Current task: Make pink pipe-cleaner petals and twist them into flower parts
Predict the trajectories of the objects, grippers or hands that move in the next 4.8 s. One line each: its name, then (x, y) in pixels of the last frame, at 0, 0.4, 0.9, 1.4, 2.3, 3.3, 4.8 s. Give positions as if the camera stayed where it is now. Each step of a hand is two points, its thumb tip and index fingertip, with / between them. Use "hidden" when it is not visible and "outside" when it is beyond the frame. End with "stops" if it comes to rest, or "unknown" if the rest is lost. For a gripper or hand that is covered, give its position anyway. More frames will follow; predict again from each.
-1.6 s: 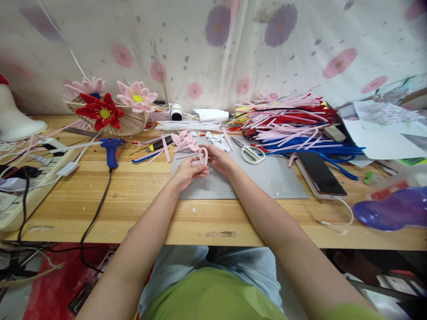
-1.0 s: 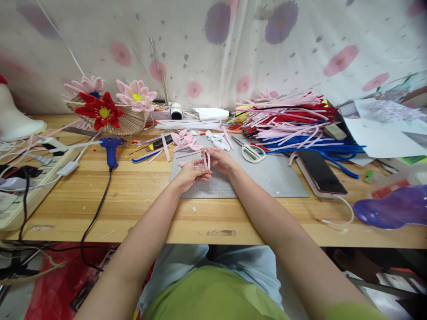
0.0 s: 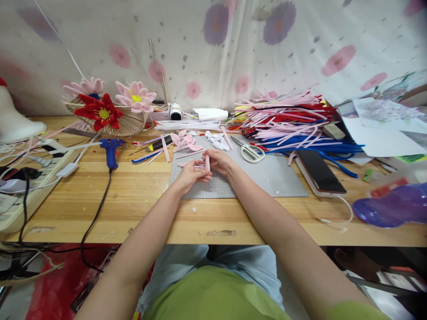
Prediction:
short pink pipe-cleaner piece: (187, 156) (187, 156) (187, 156) (187, 156) (195, 154) (200, 147) (203, 156)
left hand: (211, 171)/(204, 163) (209, 169)/(202, 162) (208, 169)/(202, 162) (207, 169)/(205, 163) (185, 154)/(183, 153) (189, 150)/(190, 151) (207, 164)/(204, 163)

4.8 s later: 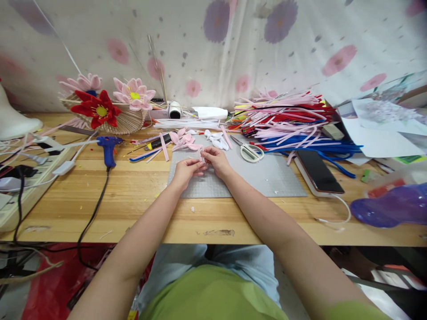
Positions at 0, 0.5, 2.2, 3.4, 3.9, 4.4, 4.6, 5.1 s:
bunch of long pink pipe cleaners: (164, 148) (164, 148) (164, 148) (163, 143) (161, 139) (212, 147) (208, 152) (205, 149)
thin pink pipe-cleaner strip: hidden hidden hidden (204, 152) (212, 160) hidden hidden hidden
left hand: (206, 163)/(203, 162) (203, 163)/(201, 158) (210, 168)/(199, 162) (173, 153)/(171, 149) (164, 150)/(160, 148) (205, 165)/(200, 162) (204, 166)/(200, 166) (197, 160)/(192, 158)
right hand: (200, 152)/(204, 153) (208, 145)/(202, 148) unknown

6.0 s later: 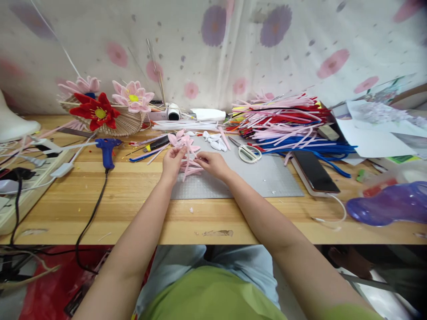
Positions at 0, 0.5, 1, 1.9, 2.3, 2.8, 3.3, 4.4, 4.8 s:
bunch of long pink pipe cleaners: (187, 158) (192, 154) (198, 156) (199, 156) (195, 149) (191, 155) (176, 147) (178, 147) (171, 148)
thin pink pipe-cleaner strip: hidden hidden hidden hidden hidden hidden (206, 160) (192, 158) (188, 161)
left hand: (188, 147)/(183, 152) (193, 155)/(190, 158) (199, 160)/(196, 162) (202, 167)/(197, 165) (195, 162)/(193, 161) (199, 162)/(195, 160) (187, 155)/(185, 158) (189, 156)/(186, 156) (184, 154)/(181, 156)
right hand: (195, 160)/(195, 162) (198, 156)/(199, 155) (204, 145)/(206, 149) (205, 145)/(202, 148) (195, 158)/(197, 155) (197, 152)/(202, 151) (211, 163)/(208, 158) (194, 162)/(196, 158) (197, 166)/(191, 162)

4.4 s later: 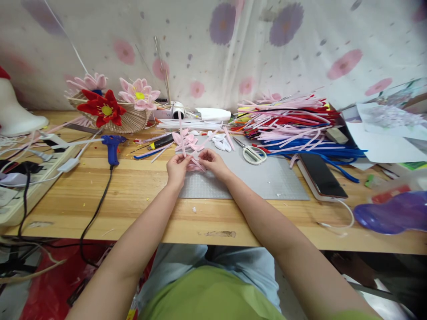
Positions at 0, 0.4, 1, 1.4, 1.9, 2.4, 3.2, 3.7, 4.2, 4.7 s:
bunch of long pink pipe cleaners: (183, 146) (176, 146) (191, 146) (190, 147) (190, 150) (198, 157) (197, 157) (200, 153) (203, 155) (215, 151)
left hand: (193, 155)/(190, 155) (189, 153)/(185, 155) (199, 156)/(194, 158) (198, 159)/(195, 160) (198, 158)/(197, 158) (198, 154)/(201, 154) (194, 152)/(197, 151) (203, 157)/(204, 162) (198, 157)/(201, 163) (185, 157)/(180, 155)
right hand: (198, 161)/(200, 157) (201, 165)/(195, 161) (202, 152)/(205, 153) (205, 157)/(201, 150) (209, 146)/(210, 148) (204, 150)/(205, 153) (204, 147)/(205, 144) (206, 149)/(204, 147) (206, 151)/(206, 146) (215, 142)/(217, 138)

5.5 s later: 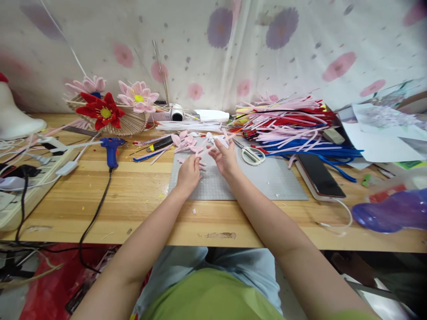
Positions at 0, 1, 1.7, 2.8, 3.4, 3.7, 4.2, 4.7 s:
bunch of long pink pipe cleaners: (213, 147) (209, 148) (178, 150) (200, 158) stops
left hand: (198, 158)/(201, 161) (205, 162)/(204, 160) (179, 151)/(178, 153) (205, 162)/(203, 165) (203, 160)/(201, 163) stops
right hand: (214, 139)/(219, 134) (205, 147)/(206, 152) (200, 181)/(198, 179) (202, 159)/(205, 153) (202, 159)/(205, 151) (201, 161)/(205, 149) (204, 159)/(206, 156) (208, 157)/(208, 155)

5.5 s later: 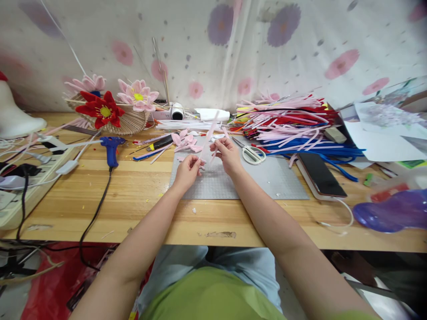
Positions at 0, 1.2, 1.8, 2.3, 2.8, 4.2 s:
bunch of long pink pipe cleaners: (207, 146) (209, 156) (194, 157) (192, 156) (195, 158) (183, 152)
left hand: (203, 160)/(200, 161) (205, 164)/(203, 164) (201, 158)/(197, 159) (196, 155)/(195, 157) (197, 162)/(198, 159) (192, 152)/(191, 154)
right hand: (215, 141)/(217, 144) (205, 148)/(206, 154) (197, 157)/(201, 150) (196, 161)/(200, 164) (197, 159)/(201, 163) (190, 157)/(193, 167)

